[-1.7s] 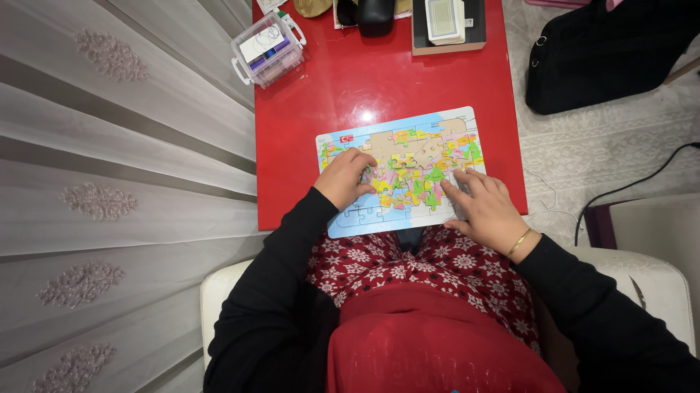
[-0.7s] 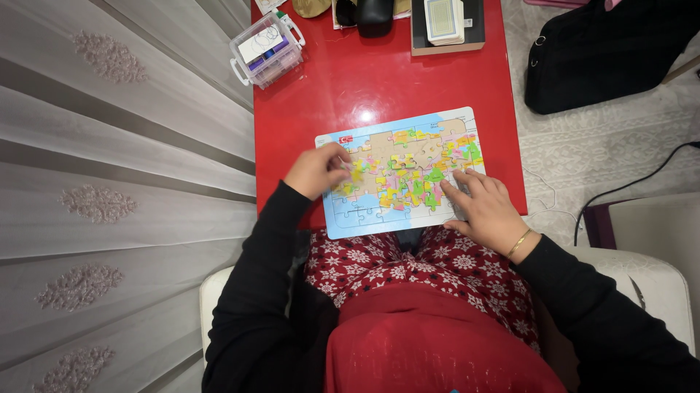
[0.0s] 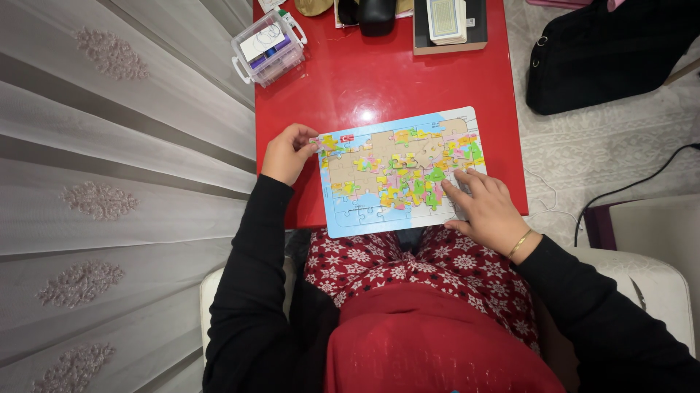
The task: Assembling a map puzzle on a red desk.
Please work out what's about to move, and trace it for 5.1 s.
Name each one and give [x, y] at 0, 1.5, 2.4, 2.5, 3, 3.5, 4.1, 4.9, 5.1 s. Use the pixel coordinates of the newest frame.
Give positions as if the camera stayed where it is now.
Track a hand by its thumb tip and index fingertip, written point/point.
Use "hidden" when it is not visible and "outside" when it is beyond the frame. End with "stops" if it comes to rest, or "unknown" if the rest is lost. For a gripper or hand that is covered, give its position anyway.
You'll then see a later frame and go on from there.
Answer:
yellow and pink puzzle piece: [326, 143] [325, 139] [356, 156] [363, 162] [383, 180] [393, 183] hidden hidden hidden
left hand: [316, 146]/[313, 137] [310, 143]/[310, 132] [343, 156]/[339, 150] [350, 160]/[345, 155] [374, 179]/[371, 176] [389, 181]/[390, 175] [430, 174]/[427, 158] [420, 156]/[423, 144] [402, 139]/[404, 130]

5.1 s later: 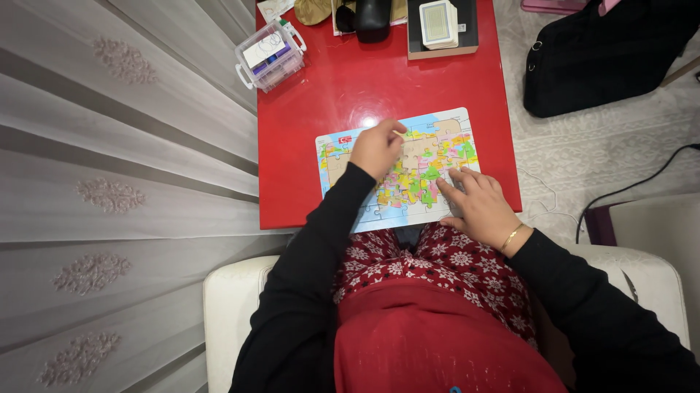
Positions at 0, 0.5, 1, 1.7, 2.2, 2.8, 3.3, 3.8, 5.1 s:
yellow, green and pink puzzle piece: hidden hidden [392, 150] [382, 140] [344, 139] [353, 133] [359, 137] [357, 137] [394, 164]
left hand: [398, 138]/[399, 130] [421, 171]/[418, 155] [390, 157]/[395, 144] [386, 153]/[389, 134] [339, 127]/[346, 126] [341, 133]/[343, 119] [348, 142]/[350, 121] [346, 141]/[348, 123] [387, 162]/[389, 154]

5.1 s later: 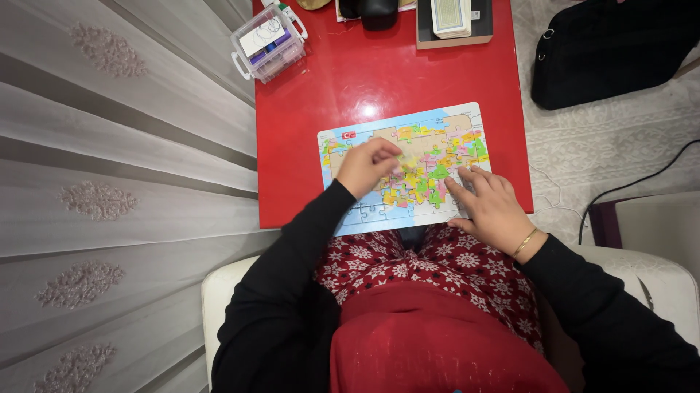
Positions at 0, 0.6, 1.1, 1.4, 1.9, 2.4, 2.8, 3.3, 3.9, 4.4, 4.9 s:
green and yellow puzzle piece: hidden hidden hidden hidden hidden hidden [413, 175] [408, 177] [366, 152] [366, 164] [353, 168]
pale yellow and white puzzle piece: hidden hidden [391, 170] [387, 162] [395, 149] stops
left hand: [395, 161]/[397, 153] [397, 192]/[399, 171] [394, 180]/[389, 161] [388, 170]/[385, 157] [401, 196]/[405, 174] [413, 198]/[424, 169] [413, 197]/[419, 159] [413, 193]/[416, 165] [360, 150]/[353, 140] [358, 166]/[361, 157] [344, 167]/[349, 157]

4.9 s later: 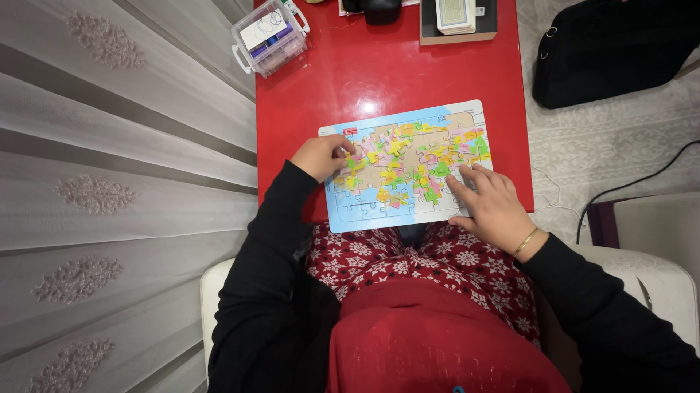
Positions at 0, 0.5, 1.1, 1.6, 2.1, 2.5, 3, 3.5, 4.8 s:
green and yellow puzzle piece: [354, 164] [342, 168] stops
left hand: [345, 163]/[350, 153] [337, 167]/[337, 159] [336, 166]/[336, 157] [334, 166]/[335, 155] [309, 145]/[301, 137] [336, 166]/[324, 161] [333, 181]/[318, 165] [334, 183]/[320, 166] [357, 159]/[355, 144]

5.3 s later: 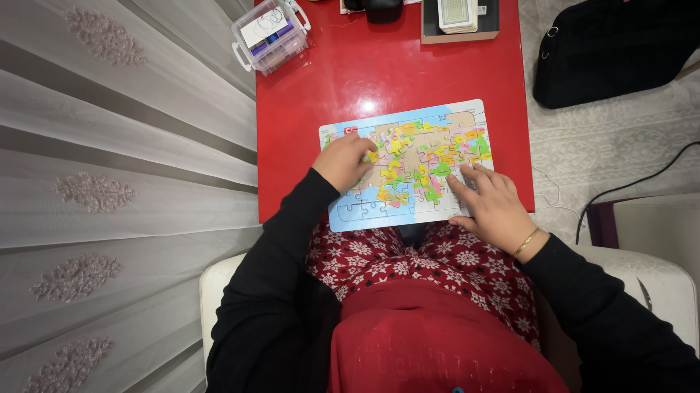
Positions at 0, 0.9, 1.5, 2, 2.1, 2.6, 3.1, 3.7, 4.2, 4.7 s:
left hand: [369, 165]/[371, 150] [422, 197]/[421, 166] [432, 165]/[431, 143] [455, 158]/[459, 131] [454, 158]/[459, 132] [426, 155]/[430, 133] [374, 183]/[375, 163] [361, 158]/[361, 131] [380, 166]/[373, 134] [367, 158]/[364, 148]

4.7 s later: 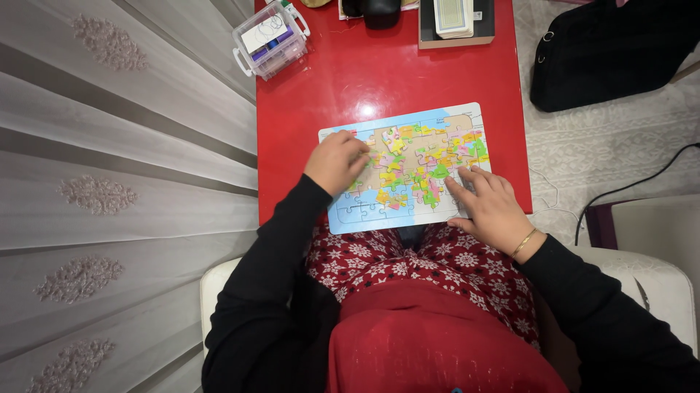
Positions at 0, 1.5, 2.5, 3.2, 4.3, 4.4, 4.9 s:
left hand: [366, 160]/[363, 150] [382, 206]/[379, 193] [332, 153]/[327, 150] [346, 153]/[341, 151] [370, 171]/[357, 155] [370, 171]/[357, 157] [372, 171]/[361, 160]

